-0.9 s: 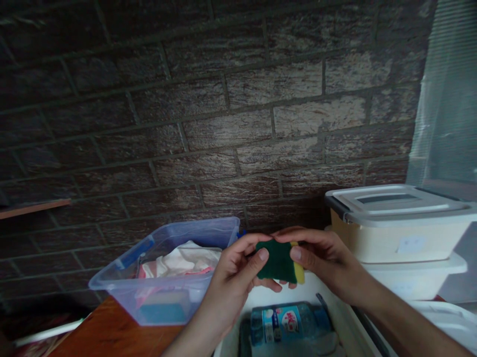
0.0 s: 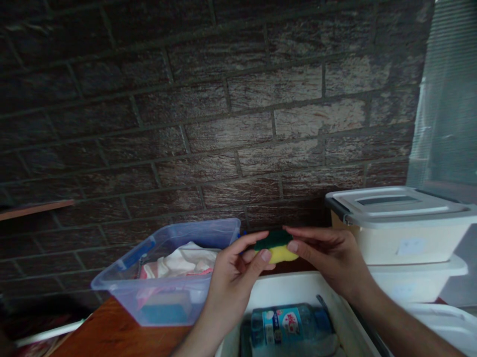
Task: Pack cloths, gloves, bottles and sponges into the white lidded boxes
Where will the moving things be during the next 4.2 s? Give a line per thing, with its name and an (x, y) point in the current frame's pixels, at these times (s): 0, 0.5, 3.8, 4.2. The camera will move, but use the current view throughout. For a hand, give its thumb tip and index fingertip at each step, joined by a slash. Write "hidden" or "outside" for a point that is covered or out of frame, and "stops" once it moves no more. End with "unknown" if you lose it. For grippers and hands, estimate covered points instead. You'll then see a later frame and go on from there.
green and yellow sponge: (276, 247) (275, 242) outside outside
left hand: (273, 251)/(271, 235) (266, 248)/(264, 229) outside (281, 350)/outside
right hand: (290, 248)/(284, 231) (289, 243)/(284, 228) (306, 356)/outside (309, 337)/(315, 347)

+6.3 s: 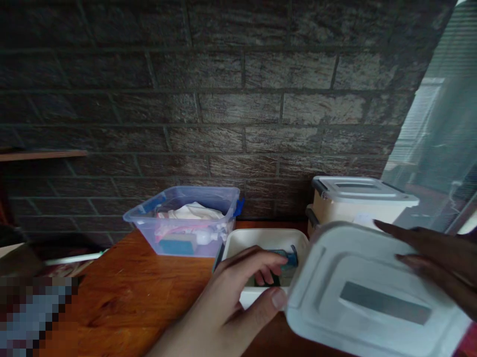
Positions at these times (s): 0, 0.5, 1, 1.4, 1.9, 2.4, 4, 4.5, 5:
left hand: (277, 292)/(284, 267) (228, 236)/(239, 237) (235, 242)/(231, 235) (233, 245)/(233, 242) (228, 248)/(226, 252) (238, 252)/(232, 249) (239, 252)/(235, 245) (239, 252)/(236, 249) (230, 253)/(232, 259)

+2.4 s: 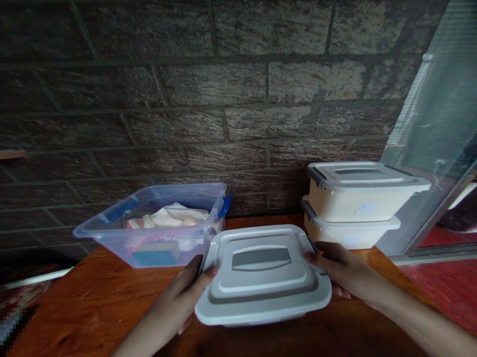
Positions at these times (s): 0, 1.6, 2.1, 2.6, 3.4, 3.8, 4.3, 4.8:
left hand: (221, 265)/(217, 258) (222, 265)/(220, 253) (222, 265)/(221, 258) (212, 265)/(218, 270) (215, 261)/(219, 277) (213, 263)/(216, 286) (213, 264)/(216, 279) (211, 264)/(220, 277)
right hand: (306, 253)/(308, 262) (303, 252)/(305, 257) (303, 253)/(311, 264) (309, 246)/(306, 263) (309, 248)/(306, 255) (310, 247)/(308, 258) (308, 250)/(305, 250) (308, 249)/(301, 250)

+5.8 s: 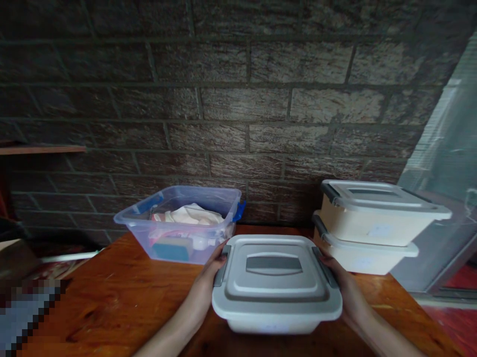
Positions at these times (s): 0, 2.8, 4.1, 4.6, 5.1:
grey-white box lid with handle: (275, 271) (295, 272) (436, 322) (455, 316) (450, 316)
white plastic storage box: (274, 325) (292, 330) outside outside outside
left hand: (228, 257)/(233, 241) (235, 263)/(235, 269) (334, 295)/(331, 315) (358, 291)/(355, 306) (361, 291)/(360, 307)
right hand: (322, 256)/(312, 240) (336, 266)/(333, 271) (455, 295)/(439, 301) (472, 297)/(455, 301) (474, 306)/(462, 303)

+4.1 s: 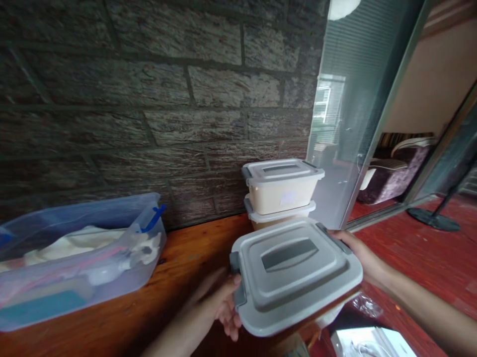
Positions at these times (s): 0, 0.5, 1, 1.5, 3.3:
grey-white box lid with handle: (294, 265) (310, 254) (313, 252) (308, 253) (272, 251)
white plastic storage box: (313, 323) (325, 304) (305, 310) (302, 311) (233, 307)
left hand: (242, 274)/(246, 290) (265, 259)/(269, 271) (265, 259)/(271, 271) (256, 252)/(260, 282) outside
right hand: (327, 232)/(322, 240) (338, 229)/(332, 236) (339, 234)/(335, 235) (346, 216)/(351, 232) (188, 227)/(210, 234)

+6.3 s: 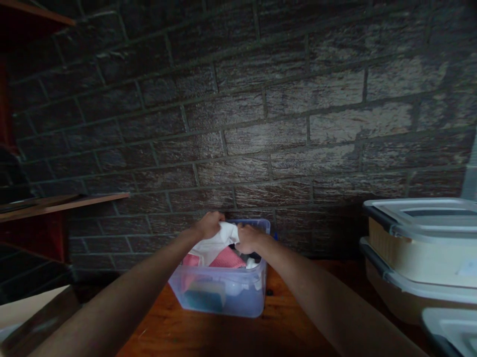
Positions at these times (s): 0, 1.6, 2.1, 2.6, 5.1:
white rubber gloves: (220, 240) (226, 233) (238, 243) (255, 256) (255, 256)
white lidded box with label: (425, 241) (425, 241) (425, 241) (425, 241) (264, 319)
right hand: (235, 243)/(237, 235) (243, 232)/(244, 226) (246, 234)/(248, 220) (473, 184)/(464, 184) (415, 271)/(360, 251)

